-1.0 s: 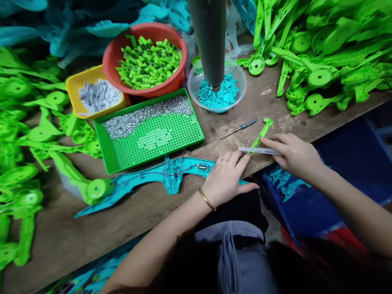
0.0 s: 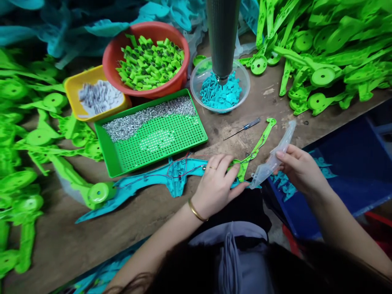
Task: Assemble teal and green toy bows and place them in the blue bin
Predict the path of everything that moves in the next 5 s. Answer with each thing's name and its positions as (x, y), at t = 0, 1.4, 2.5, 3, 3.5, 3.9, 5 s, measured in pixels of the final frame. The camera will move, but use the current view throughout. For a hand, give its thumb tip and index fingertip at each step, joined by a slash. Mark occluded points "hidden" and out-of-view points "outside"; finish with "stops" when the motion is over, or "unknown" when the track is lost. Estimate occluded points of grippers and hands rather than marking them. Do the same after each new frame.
translucent plastic blade insert: (274, 159) (257, 142) (272, 152) (272, 152) (272, 152) (272, 152) (264, 156)
green limb cover with round hub: hidden hidden hidden (275, 135) (258, 154) (255, 154) (257, 151)
left hand: (245, 183)/(240, 167) (247, 188)/(250, 168) (243, 199)/(250, 169) (257, 147)/(256, 124) (224, 178)/(222, 163) (242, 196)/(233, 173) (237, 186)/(246, 175)
right hand: (274, 154)/(272, 155) (265, 130)/(273, 134) (268, 60)/(273, 50) (260, 162)/(254, 125) (244, 182)/(235, 155) (240, 184)/(229, 160) (274, 128)/(277, 124)

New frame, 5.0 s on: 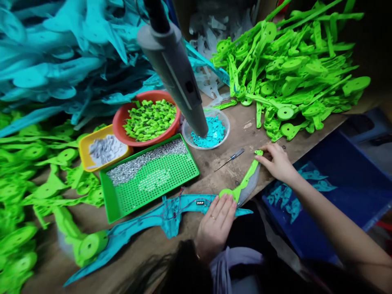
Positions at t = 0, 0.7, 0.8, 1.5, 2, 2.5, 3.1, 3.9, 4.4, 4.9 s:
teal bow body with wiring and green limbs: (171, 214) (167, 213) (167, 212) (168, 211) (165, 212) (162, 210) (169, 213) (169, 222) (174, 232) (165, 244)
translucent plastic blade insert: (250, 185) (260, 178) (260, 177) (256, 173) (259, 180) (257, 179) (256, 185) (249, 194) stops
green limb cover with round hub: (244, 180) (257, 170) (258, 169) (258, 171) (262, 176) (253, 176) (250, 182) (247, 188) stops
left hand: (231, 217)/(237, 205) (255, 185)/(250, 190) (254, 185)/(248, 192) (248, 191)/(243, 194) (237, 198)/(235, 199) (231, 203)/(230, 195) (233, 206)/(235, 198) (154, 232)/(155, 224) (164, 253)/(167, 241) (173, 235)/(173, 231)
right hand: (257, 156)/(260, 152) (257, 168)/(256, 162) (250, 175)/(251, 173) (241, 186)/(244, 181) (238, 200)/(239, 188) (234, 207)/(236, 188) (263, 157)/(260, 155) (196, 200)/(194, 198) (179, 209)/(176, 207) (160, 237)/(159, 236)

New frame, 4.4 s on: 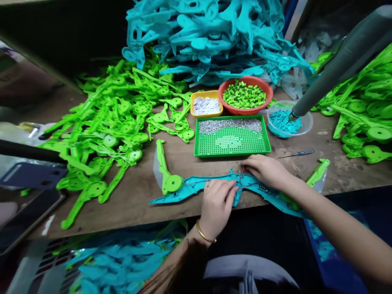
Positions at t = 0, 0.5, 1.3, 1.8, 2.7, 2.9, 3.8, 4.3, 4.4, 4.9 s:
left hand: (235, 189)/(236, 184) (239, 183)/(239, 180) (243, 184)/(245, 186) (241, 182)/(237, 183) (240, 184)/(239, 185) (241, 189)/(238, 181) (246, 183)/(246, 184) (245, 186)/(247, 184) (247, 185)/(248, 184) (249, 182)/(247, 184)
right hand: (246, 167)/(240, 167) (243, 173)/(241, 172) (247, 175)/(241, 176) (247, 178)/(243, 178) (242, 180)/(243, 177) (244, 178)/(244, 175) (252, 185)/(250, 185) (253, 186)/(248, 185) (256, 186)/(250, 183) (257, 187)/(258, 185)

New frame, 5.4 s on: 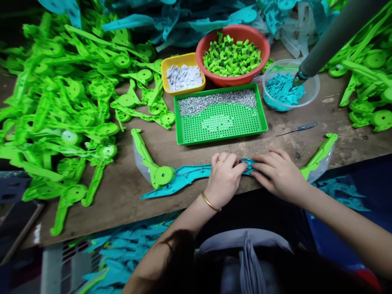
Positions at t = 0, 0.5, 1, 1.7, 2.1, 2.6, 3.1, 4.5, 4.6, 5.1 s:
right hand: (254, 172)/(251, 167) (253, 166)/(253, 168) (253, 165)/(252, 167) (260, 164)/(259, 163) (258, 172)/(254, 170) (253, 169)/(253, 169) (254, 165)/(254, 166) (254, 169)/(255, 169) (254, 168)/(254, 168) (254, 165)/(254, 168)

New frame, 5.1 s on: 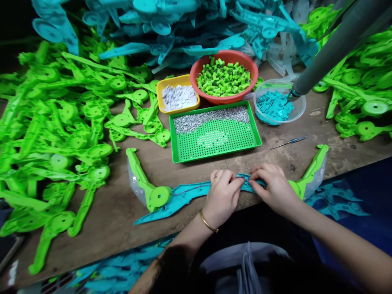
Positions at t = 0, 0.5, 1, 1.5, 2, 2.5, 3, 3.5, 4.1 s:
left hand: (241, 184)/(244, 183) (238, 185)/(245, 184) (233, 193)/(236, 192) (237, 193)/(241, 193) (241, 201)/(240, 191) (239, 196)/(240, 177) (240, 196)/(239, 177) (239, 196)/(239, 177) (232, 204)/(228, 195)
right hand: (251, 180)/(252, 183) (253, 179)/(252, 180) (266, 190)/(262, 186) (260, 187)/(255, 179) (240, 182)/(236, 180) (247, 183)/(241, 175) (260, 185)/(252, 176) (278, 190)/(276, 189) (279, 192)/(275, 187)

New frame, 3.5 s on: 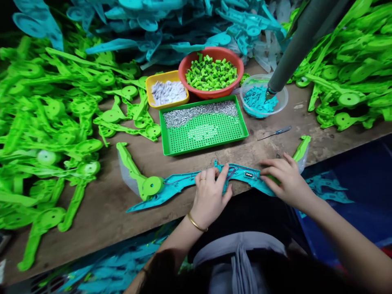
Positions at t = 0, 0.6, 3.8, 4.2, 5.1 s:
left hand: (228, 184)/(227, 166) (220, 190)/(217, 183) unknown

